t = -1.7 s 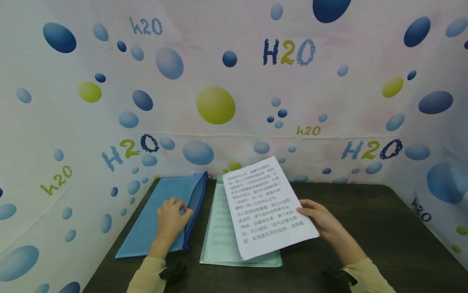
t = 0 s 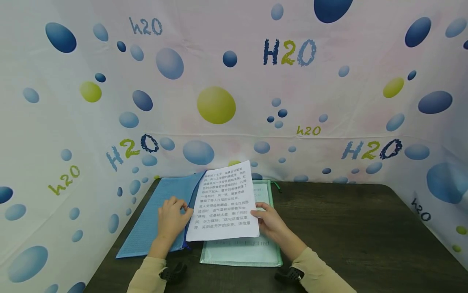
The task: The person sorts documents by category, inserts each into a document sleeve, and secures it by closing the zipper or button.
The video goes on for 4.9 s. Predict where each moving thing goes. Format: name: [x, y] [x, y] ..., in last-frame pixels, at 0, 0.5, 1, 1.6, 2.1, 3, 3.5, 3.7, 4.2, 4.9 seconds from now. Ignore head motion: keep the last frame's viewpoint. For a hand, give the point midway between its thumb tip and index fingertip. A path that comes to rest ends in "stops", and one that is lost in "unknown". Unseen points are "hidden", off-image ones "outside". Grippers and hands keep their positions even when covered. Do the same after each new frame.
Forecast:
white sheet with Chinese text: [224, 202] [223, 202] [219, 204] [214, 205] [207, 207] [198, 207] [198, 208] [197, 207] [188, 203] [179, 203]
right hand: [250, 209] [248, 209] [245, 208] [241, 211] [231, 213] [219, 215] [220, 217] [219, 217] [212, 215] [204, 215]

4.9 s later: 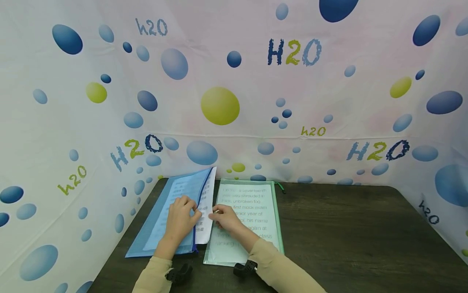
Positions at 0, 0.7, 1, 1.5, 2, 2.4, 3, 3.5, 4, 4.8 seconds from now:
left hand: [194, 213] [196, 212] [198, 212] [196, 210] [195, 208] [195, 206] [195, 206] [196, 205] [199, 204] [167, 228]
right hand: [208, 215] [202, 216] [200, 217] [200, 215] [209, 214] [207, 222] [201, 233] stops

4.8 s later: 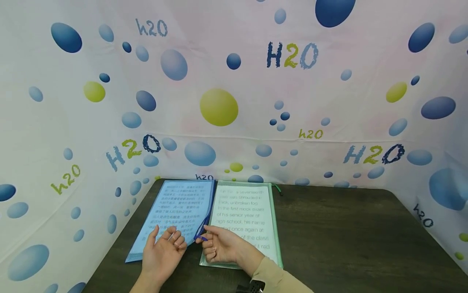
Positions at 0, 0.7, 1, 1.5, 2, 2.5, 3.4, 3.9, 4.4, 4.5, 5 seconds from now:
left hand: [163, 229] [187, 244] [186, 245] [190, 246] [190, 248] [191, 248] [190, 250] [190, 251] stops
right hand: [200, 234] [200, 234] [200, 236] [203, 236] [205, 230] [207, 220] [209, 202] [210, 195] [213, 186] [213, 184] [216, 176]

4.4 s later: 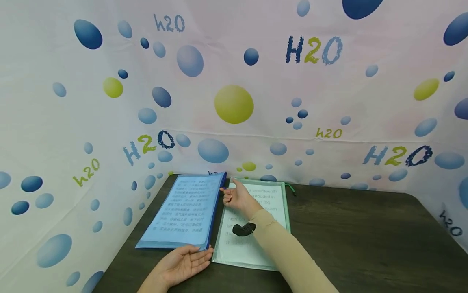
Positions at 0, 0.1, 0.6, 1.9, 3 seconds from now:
right hand: [225, 183] [226, 181] [228, 173] [235, 165] unknown

